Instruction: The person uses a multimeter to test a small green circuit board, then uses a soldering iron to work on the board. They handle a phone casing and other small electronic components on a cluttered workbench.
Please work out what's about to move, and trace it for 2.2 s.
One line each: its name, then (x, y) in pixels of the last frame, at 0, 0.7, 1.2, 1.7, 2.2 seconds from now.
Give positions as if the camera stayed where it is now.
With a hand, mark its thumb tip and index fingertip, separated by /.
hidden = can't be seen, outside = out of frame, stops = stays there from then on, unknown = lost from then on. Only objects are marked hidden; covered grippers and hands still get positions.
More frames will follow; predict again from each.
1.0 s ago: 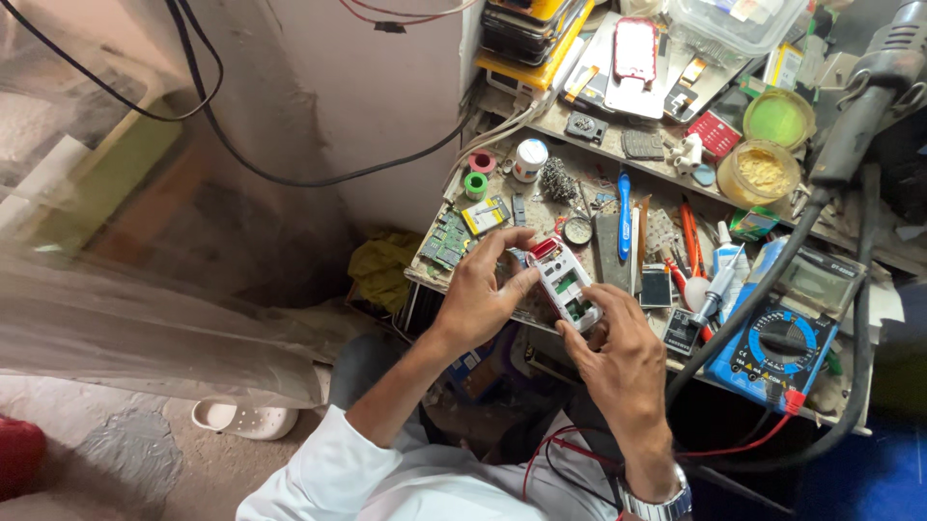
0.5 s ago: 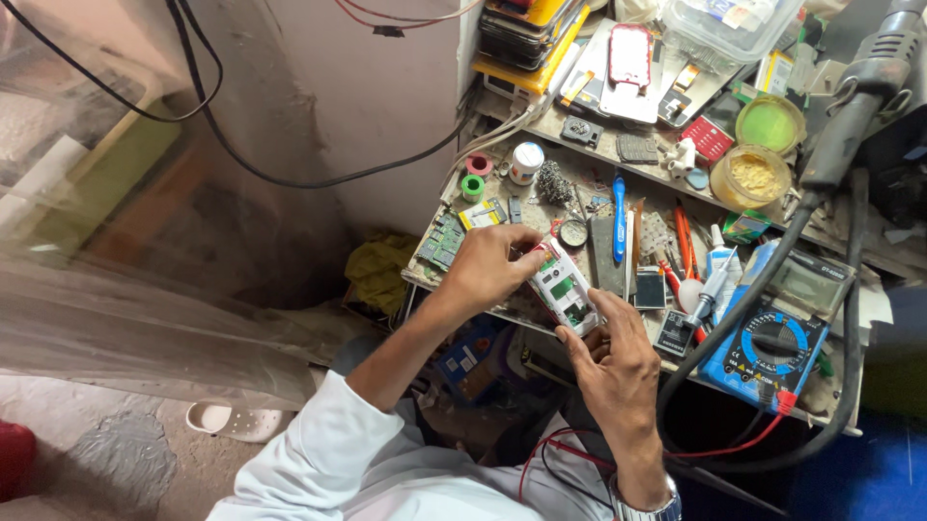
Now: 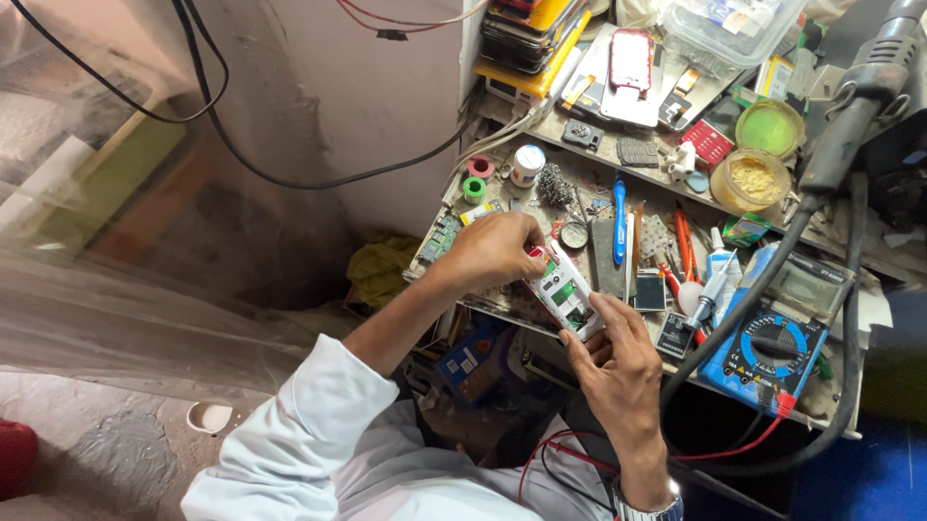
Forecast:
left hand: (540, 271)/(535, 251) (534, 246)/(542, 249) (540, 255)/(545, 250) (542, 267)/(548, 254) (534, 269)/(540, 256)

